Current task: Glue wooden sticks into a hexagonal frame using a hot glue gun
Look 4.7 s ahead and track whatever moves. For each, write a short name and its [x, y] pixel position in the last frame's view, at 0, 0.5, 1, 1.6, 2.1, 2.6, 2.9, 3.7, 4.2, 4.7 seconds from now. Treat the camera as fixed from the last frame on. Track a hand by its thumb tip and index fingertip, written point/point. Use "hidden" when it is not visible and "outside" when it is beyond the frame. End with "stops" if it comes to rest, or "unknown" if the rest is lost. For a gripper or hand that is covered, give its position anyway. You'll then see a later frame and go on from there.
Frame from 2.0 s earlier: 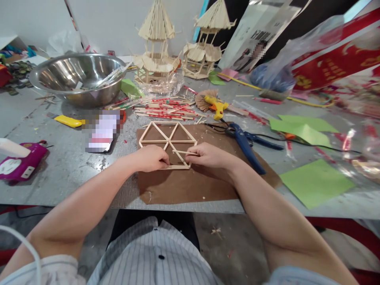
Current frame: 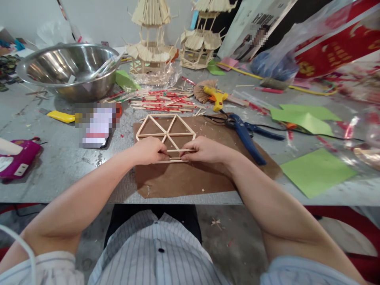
short wooden stick: [179, 150] [179, 151] [181, 152] [184, 147] [183, 155] [182, 157] [181, 156] [184, 133] [179, 137] [178, 137]
short wooden stick: [173, 158] [173, 158] [173, 159] [175, 156] [172, 157] [172, 158] [171, 157] [176, 130] [167, 124] [166, 124]
left hand: [167, 158]/[165, 159] [165, 157]/[165, 160] [165, 158]/[165, 160] [167, 158]/[163, 159] [163, 158]/[161, 158] [164, 160]/[161, 158] [164, 159]/[161, 158] [171, 144]/[168, 144] [178, 142]/[171, 142] [178, 141]/[174, 142]
right hand: [183, 159]/[181, 161] [182, 158]/[182, 162] [185, 159]/[182, 161] [185, 154]/[185, 155] [185, 163]/[186, 160] [185, 162]/[185, 160] [184, 161]/[186, 159] [178, 138]/[185, 143] [174, 141]/[179, 146] [172, 141]/[180, 148]

